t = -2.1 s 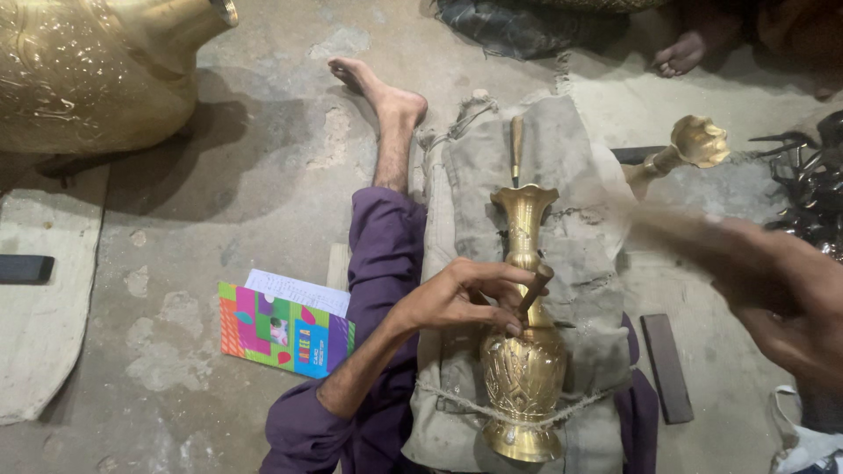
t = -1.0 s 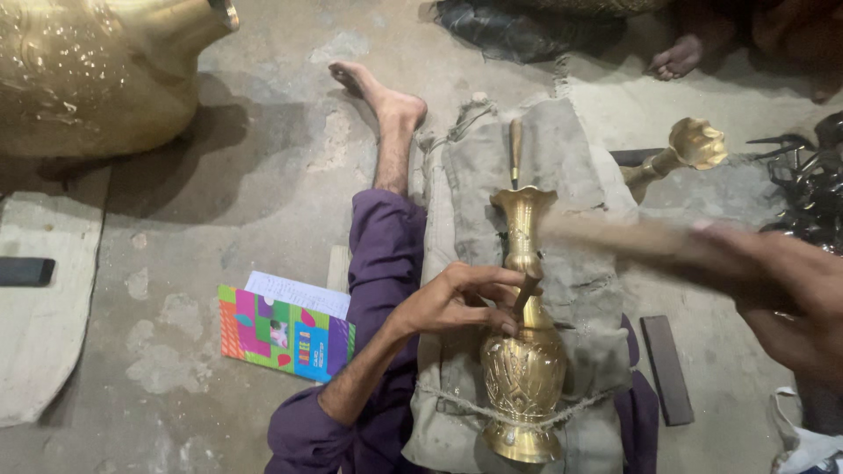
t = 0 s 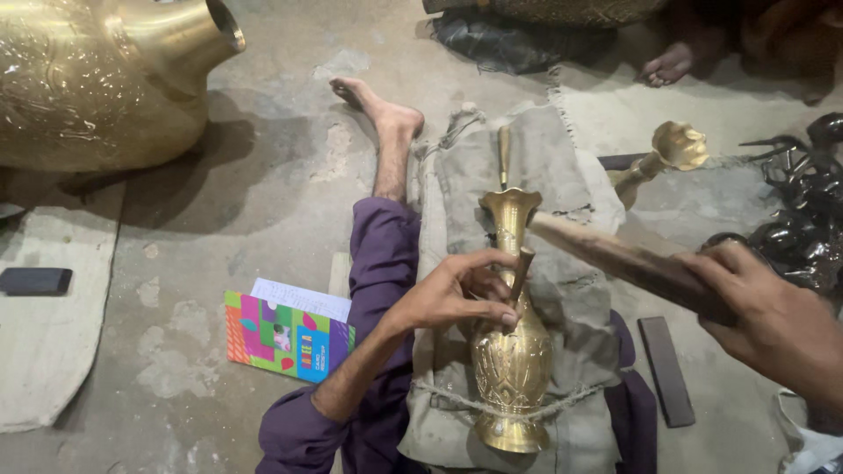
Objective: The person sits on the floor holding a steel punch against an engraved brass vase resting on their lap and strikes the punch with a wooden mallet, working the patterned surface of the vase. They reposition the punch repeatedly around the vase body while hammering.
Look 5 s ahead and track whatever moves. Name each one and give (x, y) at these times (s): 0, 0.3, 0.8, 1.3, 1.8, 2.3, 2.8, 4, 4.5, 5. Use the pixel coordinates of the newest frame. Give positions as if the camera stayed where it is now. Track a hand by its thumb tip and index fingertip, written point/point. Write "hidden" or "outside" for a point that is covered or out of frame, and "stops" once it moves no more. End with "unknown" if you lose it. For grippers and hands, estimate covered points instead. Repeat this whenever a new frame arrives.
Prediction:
wooden mallet stick: (632, 263) (633, 255) (658, 219) (673, 230) (663, 236) (643, 256) (646, 258) (678, 249) (640, 288) (739, 350)
steel punch: (519, 278) (521, 279) (521, 276) (520, 281) (521, 280) (519, 279) (520, 279) (518, 288) (515, 290) (410, 288)
left hand: (508, 316)/(524, 268) (507, 318)/(522, 271) (508, 318)/(521, 266) (505, 320)/(521, 270) (505, 318)/(520, 268) (505, 320)/(518, 271) (506, 320)/(522, 270) (503, 318)/(524, 275) (495, 319)/(519, 278) (428, 315)/(415, 279)
right hand: (701, 322)/(676, 254) (676, 310)/(665, 252) (697, 295)/(672, 225) (703, 305)/(666, 229) (702, 294)/(683, 221) (711, 303)/(677, 230) (719, 307)/(686, 233) (735, 332)/(696, 249) (721, 341)/(678, 253) (658, 401)/(680, 346)

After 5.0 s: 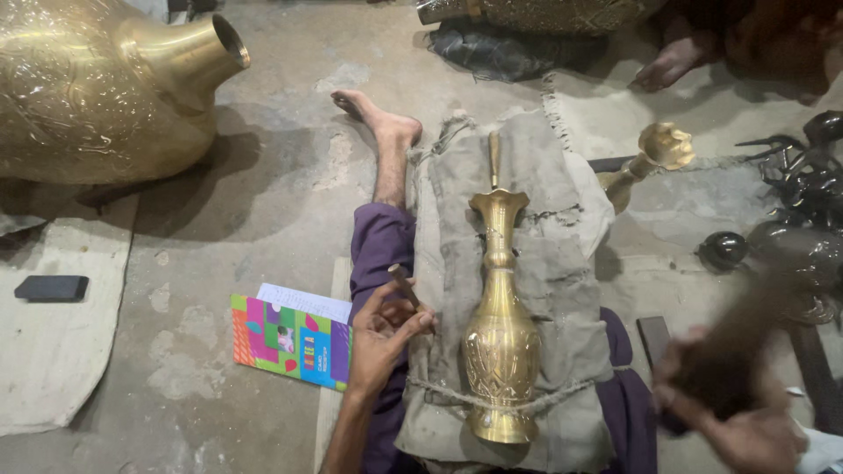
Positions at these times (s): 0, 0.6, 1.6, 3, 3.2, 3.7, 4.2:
wooden mallet stick: (731, 345) (637, 248) (589, 201) (590, 229) (590, 234) (592, 237) (599, 241)
steel punch: (408, 290) (484, 267) (488, 272) (495, 276) (496, 280) stops
left hand: (425, 315)/(413, 280) (484, 305)/(484, 258) (492, 306)/(489, 260) (494, 311)/(496, 269) stops
right hand: (653, 397)/(673, 342) (642, 335)/(647, 267) (674, 245)/(628, 187) (679, 261)/(634, 215) (688, 273)/(636, 222) (691, 276)/(641, 226) (690, 278)/(647, 228)

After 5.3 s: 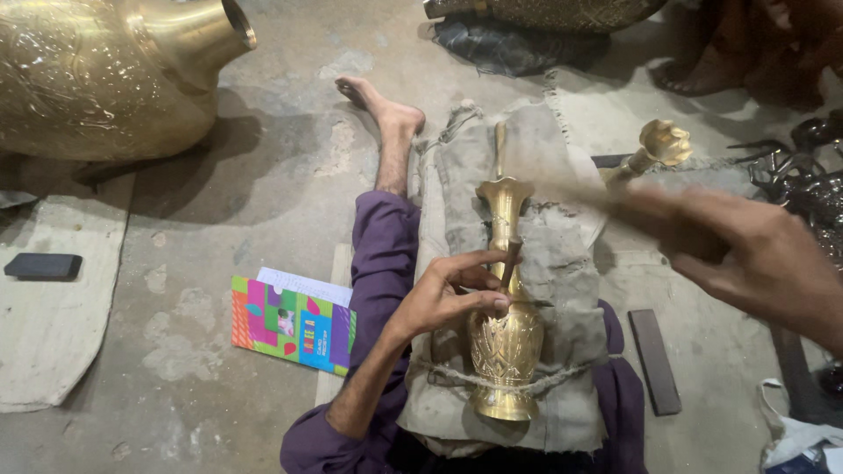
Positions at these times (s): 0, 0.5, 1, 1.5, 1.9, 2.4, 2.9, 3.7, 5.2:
wooden mallet stick: (619, 204) (626, 211) (639, 201) (600, 230) (614, 165) (625, 156) (606, 225) (621, 176) (618, 184)
steel punch: (508, 266) (511, 266) (511, 266) (504, 257) (501, 258) (502, 259) (496, 266) (496, 277) (503, 261)
right hand: (671, 260)/(639, 197) (679, 266)/(651, 202) (673, 263)/(659, 196) (679, 262)/(635, 225) (658, 227)/(638, 158) (654, 226)/(642, 148) (678, 266)/(633, 210) (672, 232)/(642, 161) (664, 238)/(635, 171)

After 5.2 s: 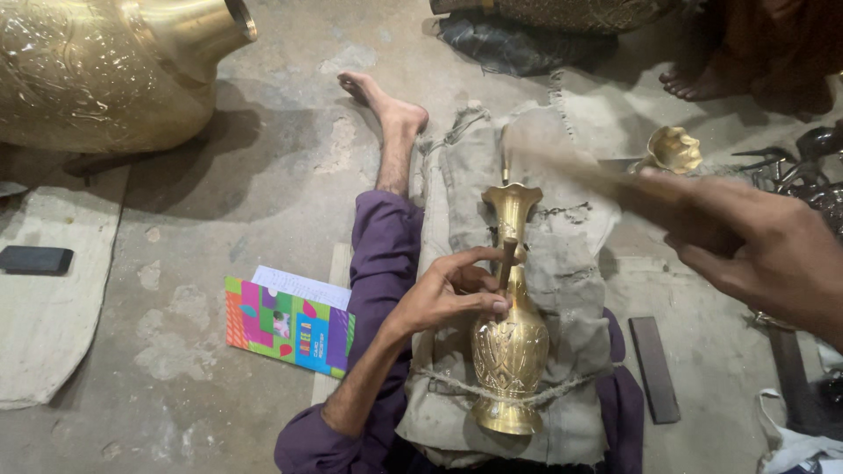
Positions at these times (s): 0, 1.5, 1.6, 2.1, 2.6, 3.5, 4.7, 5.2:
wooden mallet stick: (626, 191) (627, 248) (628, 223) (636, 209) (665, 263) (679, 315) hidden hidden
steel punch: (506, 266) (515, 266) (515, 264) (515, 264) (259, 353) hidden (482, 258) (400, 303)
colorful notebook: (290, 324) (290, 324) (290, 324) (290, 324) (291, 325) (242, 290) hidden hidden
left hand: (498, 303)/(511, 259) (507, 302)/(515, 261) (505, 302)/(513, 257) (508, 299)/(518, 253) (282, 327)/(276, 331) (256, 305)/(248, 285) (494, 271)/(488, 260) (414, 319)/(404, 291)
right hand: (671, 247)/(644, 178) (703, 285)/(652, 235) (695, 279)/(664, 218) (683, 277)/(660, 198) (704, 318)/(685, 249) (666, 367)/(674, 308) (758, 437)/(788, 414) (745, 419)/(767, 394)

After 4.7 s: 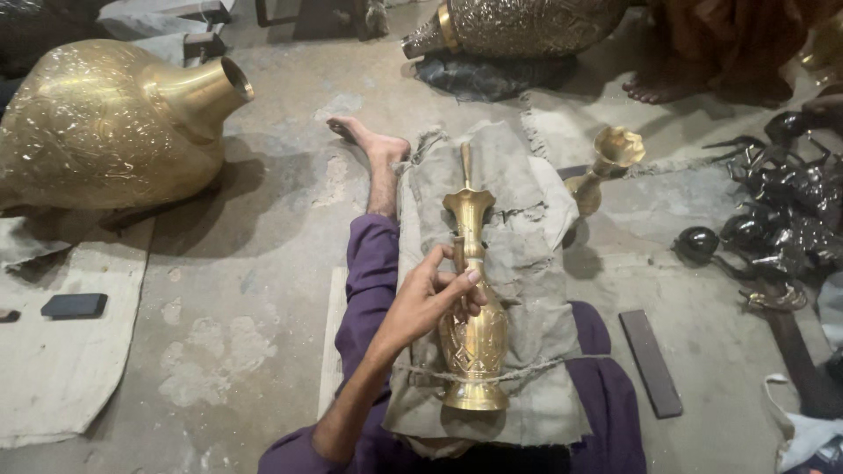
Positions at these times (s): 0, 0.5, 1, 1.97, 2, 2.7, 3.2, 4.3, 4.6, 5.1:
wooden mallet stick: hidden hidden (752, 332) (572, 291) (578, 288) (567, 239) (582, 245) (584, 205) (568, 193) (563, 183)
steel punch: (460, 263) (387, 310) (257, 329) (437, 279) (440, 281) (459, 277) (462, 275) stops
left hand: (470, 274)/(467, 266) (400, 323)/(391, 300) (278, 364)/(257, 331) (455, 305)/(422, 260) (458, 305)/(428, 259) (477, 302)/(457, 265) (478, 298)/(461, 262) stops
right hand: (763, 420)/(791, 393) (751, 404)/(771, 377) (705, 360)/(716, 322) (579, 356)/(583, 314) (581, 352)/(587, 311) (593, 287)/(589, 230) (608, 244)/(576, 232) (637, 218)/(582, 189) (633, 213)/(574, 170) (625, 215)/(574, 159)

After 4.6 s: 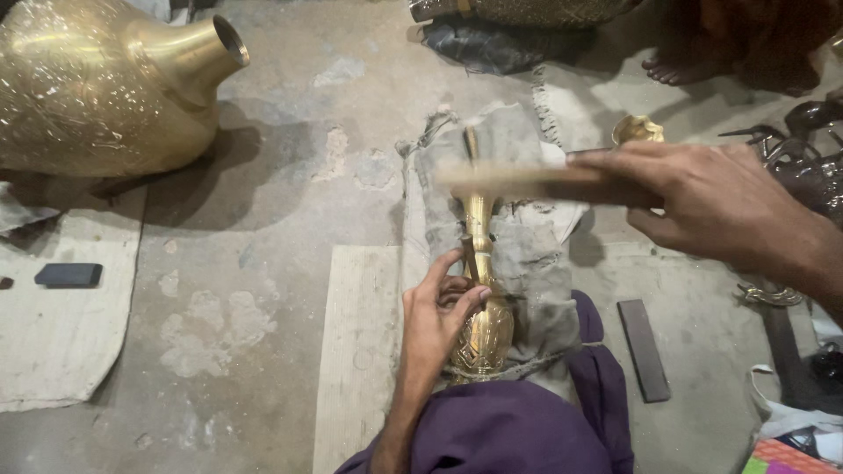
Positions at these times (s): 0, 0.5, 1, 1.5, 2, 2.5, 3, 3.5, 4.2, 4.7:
right hand: (645, 210)/(588, 161) (637, 213)/(589, 151) (640, 206)/(588, 143) (637, 204)/(587, 153) (637, 204)/(583, 156) (633, 199)/(576, 156) (636, 206)/(582, 168) (638, 206)/(585, 175) (642, 201)/(589, 192) (624, 205)/(566, 190)

